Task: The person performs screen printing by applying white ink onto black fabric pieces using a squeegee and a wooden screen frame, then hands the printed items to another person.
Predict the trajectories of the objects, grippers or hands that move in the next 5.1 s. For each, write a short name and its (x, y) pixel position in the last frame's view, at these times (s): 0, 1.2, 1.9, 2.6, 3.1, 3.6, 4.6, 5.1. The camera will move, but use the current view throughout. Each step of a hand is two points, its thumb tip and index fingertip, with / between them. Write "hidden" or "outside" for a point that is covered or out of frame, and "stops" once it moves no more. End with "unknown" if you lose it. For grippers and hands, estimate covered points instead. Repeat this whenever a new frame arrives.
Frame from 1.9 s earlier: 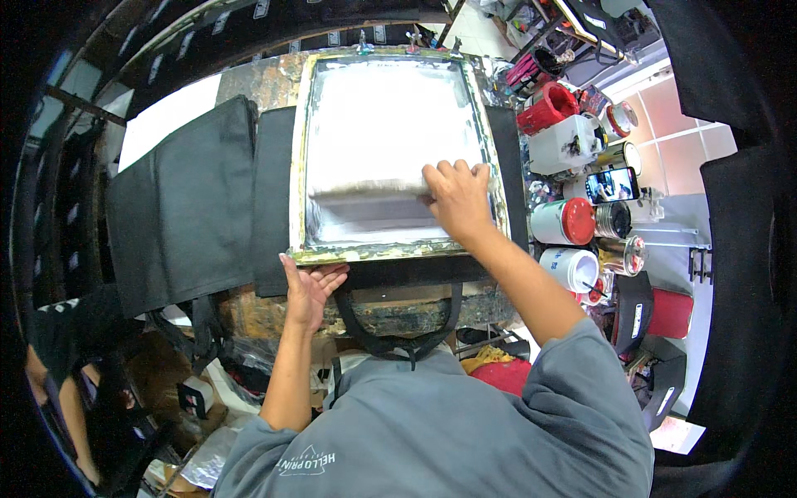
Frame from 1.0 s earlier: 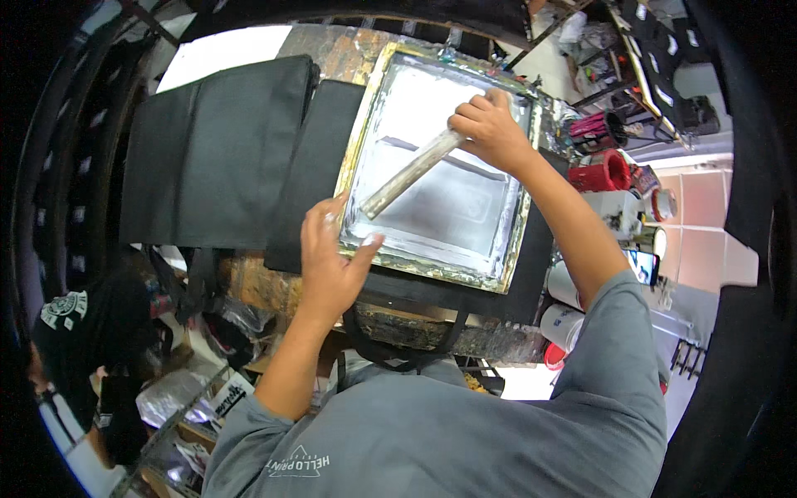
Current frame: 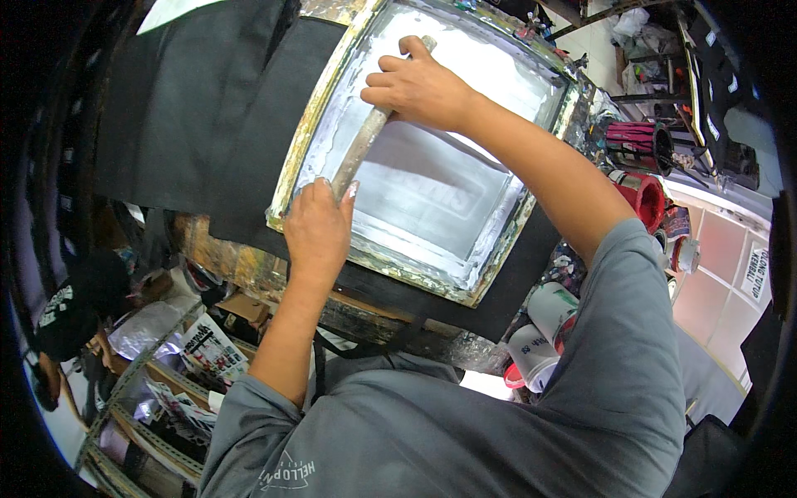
wooden squeegee: (371, 129) (505, 208) (501, 202) (394, 232) (382, 240) (395, 242) (503, 158) (491, 157)
wooden screen printing frame: (430, 143) (430, 143) (430, 143) (436, 127) (437, 139) (442, 139) (464, 139) (455, 132)
left hand: (350, 193)/(325, 197) (480, 268)/(462, 258) (470, 268)/(442, 247) (302, 227)/(281, 184) (301, 219)/(279, 180) (294, 220)/(277, 176) (252, 177)/(248, 135) (386, 322)/(394, 268)
right hand: (389, 115)/(377, 100) (519, 178)/(513, 175) (521, 181)/(510, 166) (426, 255)/(427, 238) (388, 258)/(428, 250) (384, 261)/(443, 251) (484, 187)/(608, 203) (502, 198)/(612, 238)

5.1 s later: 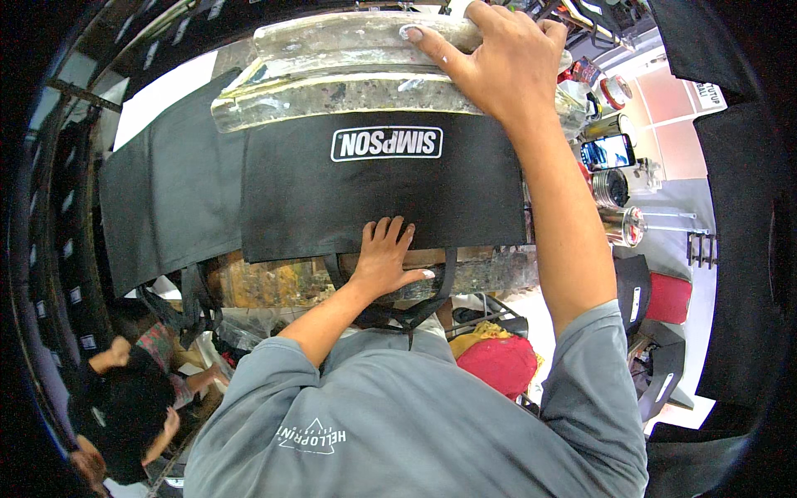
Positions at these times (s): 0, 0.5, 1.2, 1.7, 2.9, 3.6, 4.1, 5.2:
wooden squeegee: (398, 35) (399, 147) (393, 205) (394, 205) (395, 202) (396, 216) stops
wooden screen printing frame: (392, 81) (392, 101) (385, 131) (383, 134) (390, 127) (387, 131) stops
black tote bag with SIMPSON print: (384, 174) (384, 174) (384, 174) (384, 174) (384, 174) (377, 218) (379, 224) (379, 225)
left hand: (428, 276)/(410, 227) (270, 200)/(290, 187) (269, 211)/(311, 227) (273, 207)/(309, 230) (276, 219)/(304, 223) (411, 301)/(408, 265) (425, 309)/(418, 261) (428, 304)/(418, 260)
right hand: (407, 35)/(477, 41) (408, 161)/(448, 133) (420, 222)/(414, 197) (418, 222)/(413, 200) (430, 207)/(423, 189) (434, 229)/(419, 201) (427, 227)/(416, 204) (426, 229)/(415, 205)

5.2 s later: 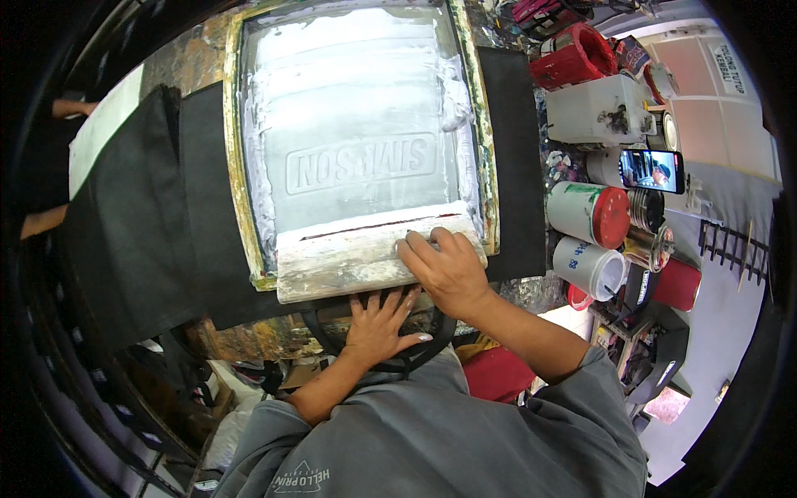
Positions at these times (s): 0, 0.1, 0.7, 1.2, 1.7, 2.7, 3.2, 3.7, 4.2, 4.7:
black tote bag with SIMPSON print: (355, 303) (353, 303) (360, 303) (362, 299) (364, 296) (225, 217) (226, 219) (225, 217) (221, 209) (216, 208)
left hand: (426, 339)/(412, 291) (425, 339)/(413, 291) (423, 339)/(416, 291) (427, 338)/(417, 291) (429, 336)/(419, 288) (219, 173)/(180, 180) (208, 171)/(182, 182) (208, 172)/(184, 182) (205, 171)/(179, 182) (205, 171)/(181, 176)
right hand: (419, 272)/(404, 244) (419, 272)/(404, 243) (420, 271)/(406, 242) (427, 272)/(408, 243) (437, 277)/(412, 242) (430, 269)/(410, 243) stops

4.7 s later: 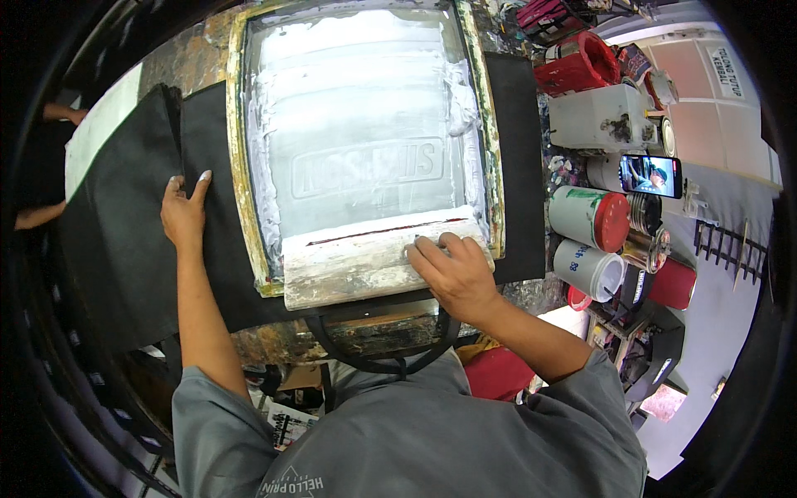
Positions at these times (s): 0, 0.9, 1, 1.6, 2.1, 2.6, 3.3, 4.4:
wooden squeegee: (386, 266) (384, 265) (384, 265) (368, 213) (390, 230) (485, 89) (352, 29) (472, 84)
wooden screen printing frame: (365, 139) (365, 139) (365, 139) (360, 134) (362, 122) stops
black tote bag with SIMPSON print: (218, 212) (222, 213) (221, 212) (376, 290) stops
left hand: (206, 173)/(180, 178) (207, 173)/(181, 183) (206, 171)/(179, 182) (304, 284)/(259, 259) (310, 273)/(250, 246) (313, 273)/(260, 245) (319, 277)/(262, 245) (320, 267)/(265, 238)
right hand: (431, 273)/(414, 249) (431, 269)/(415, 247) (430, 269)/(414, 248) (419, 215)/(414, 197) (434, 231)/(421, 208) (482, 152)/(510, 128) (408, 38)/(395, 22) (481, 127)/(493, 115)

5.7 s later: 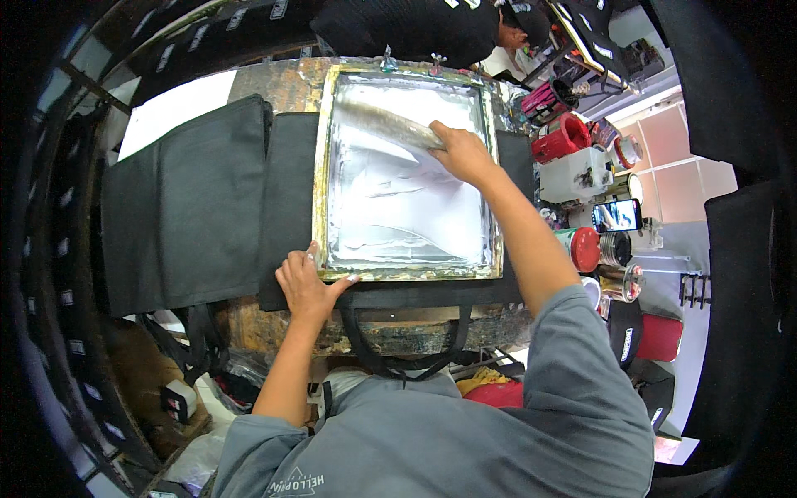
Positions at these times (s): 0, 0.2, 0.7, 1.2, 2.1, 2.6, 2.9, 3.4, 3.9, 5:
wooden squeegee: (405, 129) (411, 150) (417, 155) (416, 190) (414, 239) (409, 258) (412, 256) (415, 247) (418, 241) (430, 50)
wooden screen printing frame: (408, 172) (408, 172) (408, 172) (408, 172) (408, 172) (406, 179) (409, 177) (411, 176) (415, 174) (397, 87)
black tote bag with SIMPSON print: (401, 294) (401, 294) (401, 294) (401, 294) (401, 294) (401, 294) (401, 294) (401, 294) (401, 294) (400, 209)
left hand: (350, 281)/(311, 246) (370, 244)/(336, 198) (389, 161)/(364, 147) (388, 199)/(362, 185) (334, 288)/(297, 242) (332, 293)/(307, 260) (333, 293)/(303, 253) (329, 290)/(303, 251) (329, 280)/(300, 236) (288, 268)/(256, 269)
right hand: (434, 152)/(434, 133) (443, 160)/(439, 148) (453, 168)/(460, 158) (457, 203)/(459, 191) (452, 248)/(448, 226) (448, 271)/(440, 248) (453, 271)/(445, 244) (459, 264)/(452, 234) (463, 255)/(459, 226) (513, 74)/(545, 78)

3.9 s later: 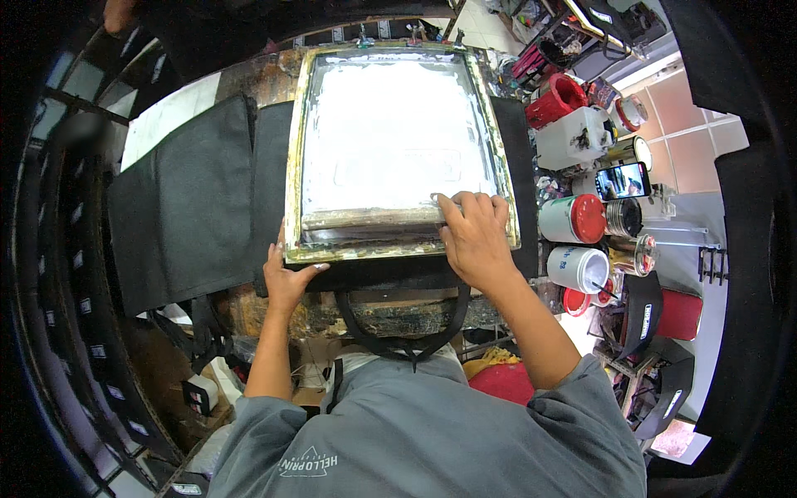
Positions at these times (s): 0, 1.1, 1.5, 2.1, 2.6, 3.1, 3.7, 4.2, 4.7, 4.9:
wooden squeegee: (398, 217) (370, 19) (391, 28) (397, 20) (400, 22) (405, 29) (422, 28) (424, 23) (400, 24) (389, 28)
wooden screen printing frame: (398, 149) (371, 64) (402, 60) (401, 56) (396, 58) (409, 65) (424, 58) (422, 54) (402, 52) (388, 63)
black tote bag with SIMPSON print: (398, 273) (385, 187) (371, 209) (373, 214) (343, 232) (213, 244) (127, 258) (57, 130) stops
left hand: (321, 263)/(289, 222) (283, 255)/(254, 258) (281, 231)/(272, 221) (304, 231)/(296, 215) (263, 212)/(257, 190) (135, 209)/(134, 185) (140, 255)/(129, 255) (275, 348)/(266, 347) (218, 265)/(196, 247) (209, 263)/(198, 252)
right hand: (449, 229)/(441, 198) (457, 24)/(506, 26) (472, 32)/(508, 22) (477, 19)/(509, 13) (479, 24)/(512, 19) (480, 31)/(513, 22) (491, 32)/(522, 23) (495, 29)/(522, 17) (477, 34)/(513, 27) (464, 39)/(504, 35)

